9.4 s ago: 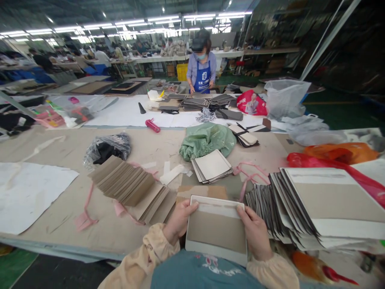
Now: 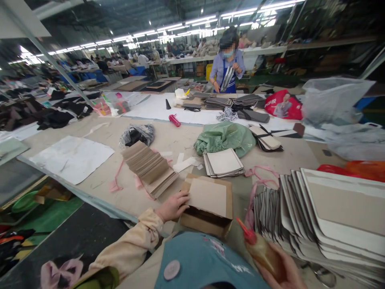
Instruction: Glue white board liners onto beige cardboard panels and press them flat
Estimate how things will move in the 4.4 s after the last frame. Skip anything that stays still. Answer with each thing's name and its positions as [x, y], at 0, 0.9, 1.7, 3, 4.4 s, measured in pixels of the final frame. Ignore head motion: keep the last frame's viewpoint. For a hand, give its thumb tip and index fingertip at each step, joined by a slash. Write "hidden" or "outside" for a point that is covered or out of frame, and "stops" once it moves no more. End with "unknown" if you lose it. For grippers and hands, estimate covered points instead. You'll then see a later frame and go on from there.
amber glue bottle with red nozzle: hidden [207, 211] [208, 196] [224, 200] [249, 226]
left hand: [188, 207]/[191, 199] [182, 201]/[188, 200] [182, 201]/[188, 200] [185, 206]/[188, 202] [187, 203]/[188, 202]

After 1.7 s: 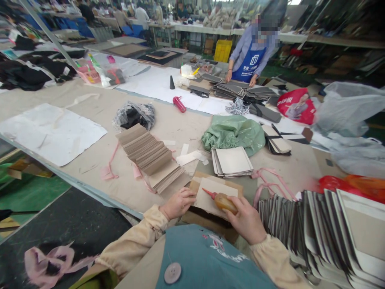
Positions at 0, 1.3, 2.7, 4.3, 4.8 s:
beige cardboard panel: [215, 197] [218, 206] [218, 205] [224, 207] [217, 204]
amber glue bottle with red nozzle: [224, 203] [240, 209] [265, 240] hidden outside
left hand: [191, 202]/[197, 202] [195, 208]/[197, 204] [197, 206]/[197, 203] [212, 216]/[229, 188] [196, 189]/[195, 181]
right hand: [228, 209]/[227, 198] [243, 215]/[244, 204] [267, 248]/[269, 235] unknown

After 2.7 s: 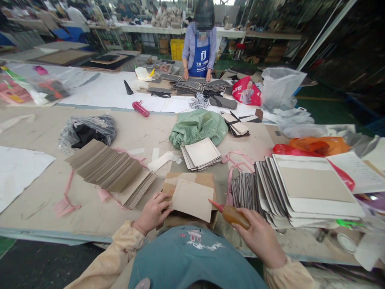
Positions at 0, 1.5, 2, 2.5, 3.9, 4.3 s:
amber glue bottle with red nozzle: [235, 216] hidden [288, 249] stops
left hand: [171, 208]/[172, 205] [187, 213]/[197, 180] [167, 192]/[166, 184] [167, 195]/[167, 191] [165, 163]/[161, 159] [169, 163]/[169, 157]

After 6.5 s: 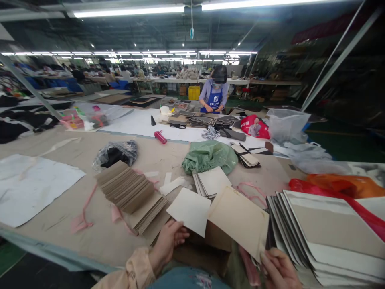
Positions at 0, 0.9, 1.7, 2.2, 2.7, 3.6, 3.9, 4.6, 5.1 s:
beige cardboard panel: [239, 221] [245, 238] [226, 228] [218, 219] [194, 189] [191, 207] [200, 210] [211, 220] [203, 224]
white board liner: [190, 210] [196, 223] [202, 229] [203, 238] stops
left hand: [184, 221]/[183, 224] [191, 210]/[193, 195] [185, 230]/[180, 234] [208, 235]/[205, 234] [180, 202]/[179, 203] [184, 219]/[182, 223] [193, 223]/[192, 226] [180, 232]/[182, 232] [182, 219]/[182, 226]
right hand: [263, 256]/[269, 253] [276, 286]/[281, 273] [255, 261]/[259, 254] [238, 242]/[244, 240] [224, 228]/[227, 222] [218, 228]/[220, 225] [220, 227]/[225, 227] [233, 227]/[234, 219] [224, 227]/[225, 221]

